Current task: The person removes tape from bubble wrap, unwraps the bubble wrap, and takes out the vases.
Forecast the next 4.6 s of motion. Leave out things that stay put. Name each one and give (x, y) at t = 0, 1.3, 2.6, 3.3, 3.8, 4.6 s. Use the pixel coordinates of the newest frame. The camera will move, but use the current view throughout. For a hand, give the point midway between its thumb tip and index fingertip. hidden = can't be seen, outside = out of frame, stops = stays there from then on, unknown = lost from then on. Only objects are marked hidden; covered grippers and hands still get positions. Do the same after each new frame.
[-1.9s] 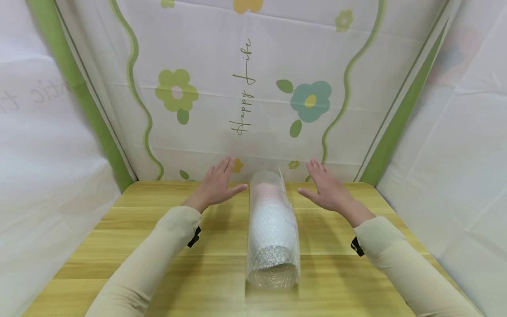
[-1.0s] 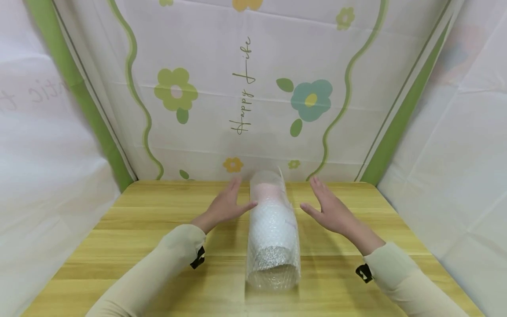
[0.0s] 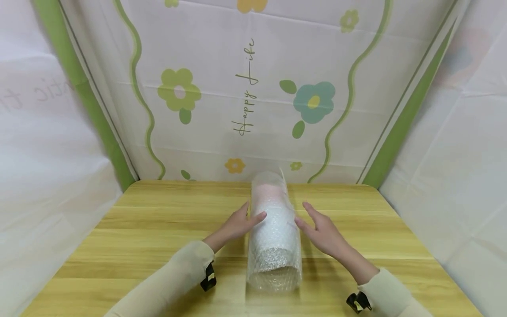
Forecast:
right hand: (301, 212) (292, 223) (294, 225) (294, 226) (295, 226) (299, 228)

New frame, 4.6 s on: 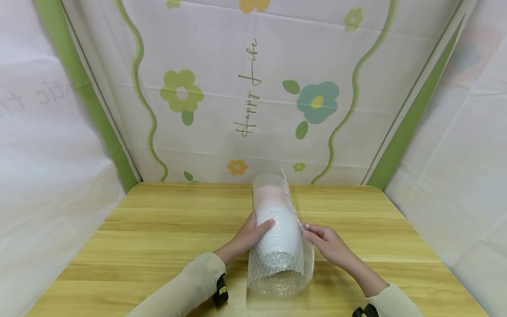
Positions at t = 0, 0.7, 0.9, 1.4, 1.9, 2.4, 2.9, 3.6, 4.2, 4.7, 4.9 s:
right hand: (303, 230) (307, 218) (307, 214) (302, 208) (293, 211) stops

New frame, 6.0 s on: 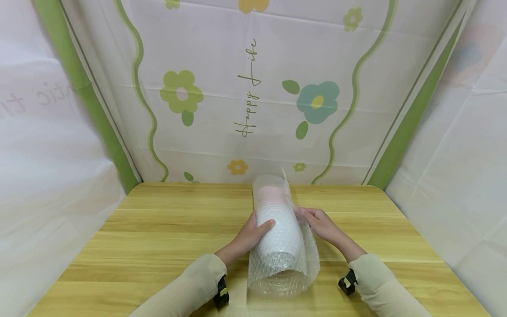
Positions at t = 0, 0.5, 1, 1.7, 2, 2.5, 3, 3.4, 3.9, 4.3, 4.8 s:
right hand: (299, 211) (300, 210) (302, 196) (293, 194) (289, 196) stops

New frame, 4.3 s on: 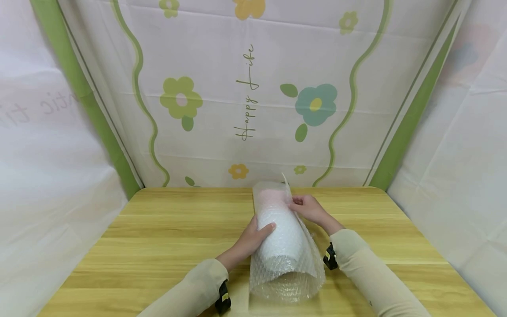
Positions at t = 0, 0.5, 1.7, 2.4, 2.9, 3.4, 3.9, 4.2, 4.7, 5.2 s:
right hand: (290, 203) (289, 202) (290, 200) (289, 199) (290, 199) (292, 201) (294, 199) (296, 198) (298, 194) (300, 188)

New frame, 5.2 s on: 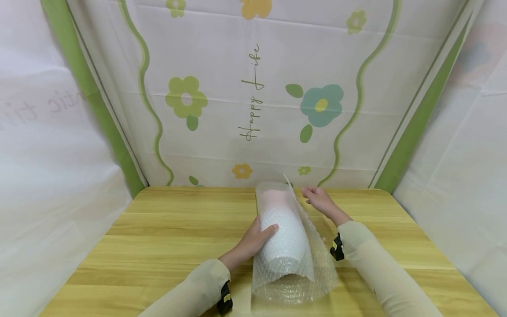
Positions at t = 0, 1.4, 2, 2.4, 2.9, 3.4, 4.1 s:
right hand: (304, 189) (291, 193) (292, 192) (291, 193) (292, 195) (293, 195) (296, 193)

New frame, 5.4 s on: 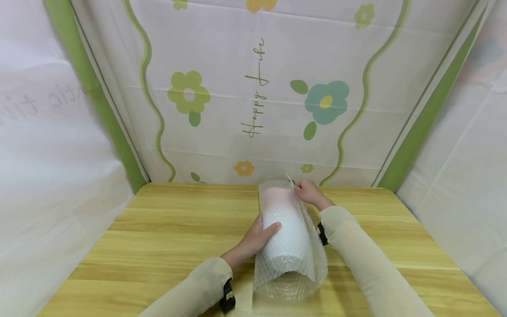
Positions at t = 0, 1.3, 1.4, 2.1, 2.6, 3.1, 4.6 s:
right hand: (300, 191) (307, 192) (307, 193) (309, 198) (306, 204) (309, 204) (317, 217)

